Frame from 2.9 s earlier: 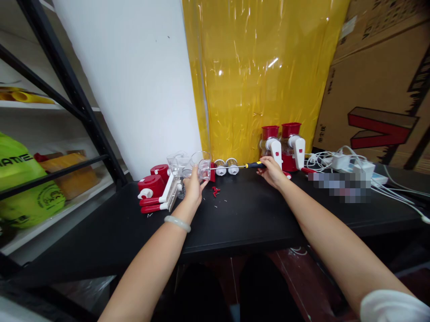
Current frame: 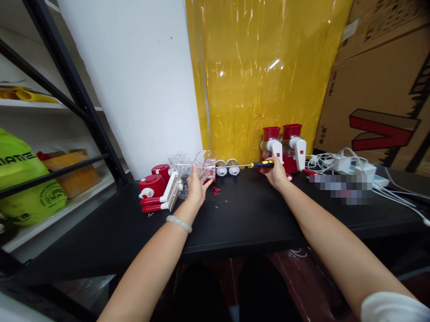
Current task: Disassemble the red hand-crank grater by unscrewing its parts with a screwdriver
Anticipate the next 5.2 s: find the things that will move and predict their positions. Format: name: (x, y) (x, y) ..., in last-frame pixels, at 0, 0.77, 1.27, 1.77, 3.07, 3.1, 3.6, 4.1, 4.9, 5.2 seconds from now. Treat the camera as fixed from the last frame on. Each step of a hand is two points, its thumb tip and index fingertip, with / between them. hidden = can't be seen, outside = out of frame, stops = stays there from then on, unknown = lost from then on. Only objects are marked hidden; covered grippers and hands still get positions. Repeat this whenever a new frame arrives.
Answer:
left hand: (193, 165)/(198, 166) (208, 168)/(200, 170) stops
right hand: (271, 154)/(269, 160) (264, 158)/(267, 161) (267, 153)/(265, 162) (263, 156)/(266, 162) (264, 159)/(265, 161) (264, 158)/(265, 161) (262, 159)/(265, 161) (266, 156)/(266, 162) (266, 162)/(266, 161) (266, 154)/(265, 163)

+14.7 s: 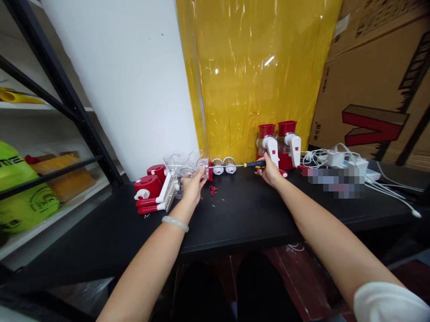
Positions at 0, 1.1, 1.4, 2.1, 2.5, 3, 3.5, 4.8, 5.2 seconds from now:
right hand: (262, 151)/(260, 161) (256, 157)/(259, 160) (259, 159)/(260, 160) (257, 158)/(259, 160) (263, 154)/(262, 160) (258, 158)/(261, 160) (266, 149)/(261, 160) (258, 157)/(260, 159) (266, 150)/(262, 160)

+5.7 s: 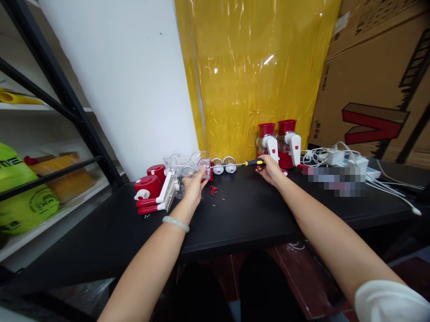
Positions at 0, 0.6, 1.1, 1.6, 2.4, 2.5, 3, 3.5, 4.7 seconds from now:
right hand: (258, 157)/(261, 158) (268, 151)/(263, 158) (258, 155)/(262, 159) (263, 160)/(263, 158) (261, 158)/(263, 158) (262, 158)/(263, 158) (259, 154)/(262, 161) (266, 150)/(263, 159) (258, 155)/(261, 161)

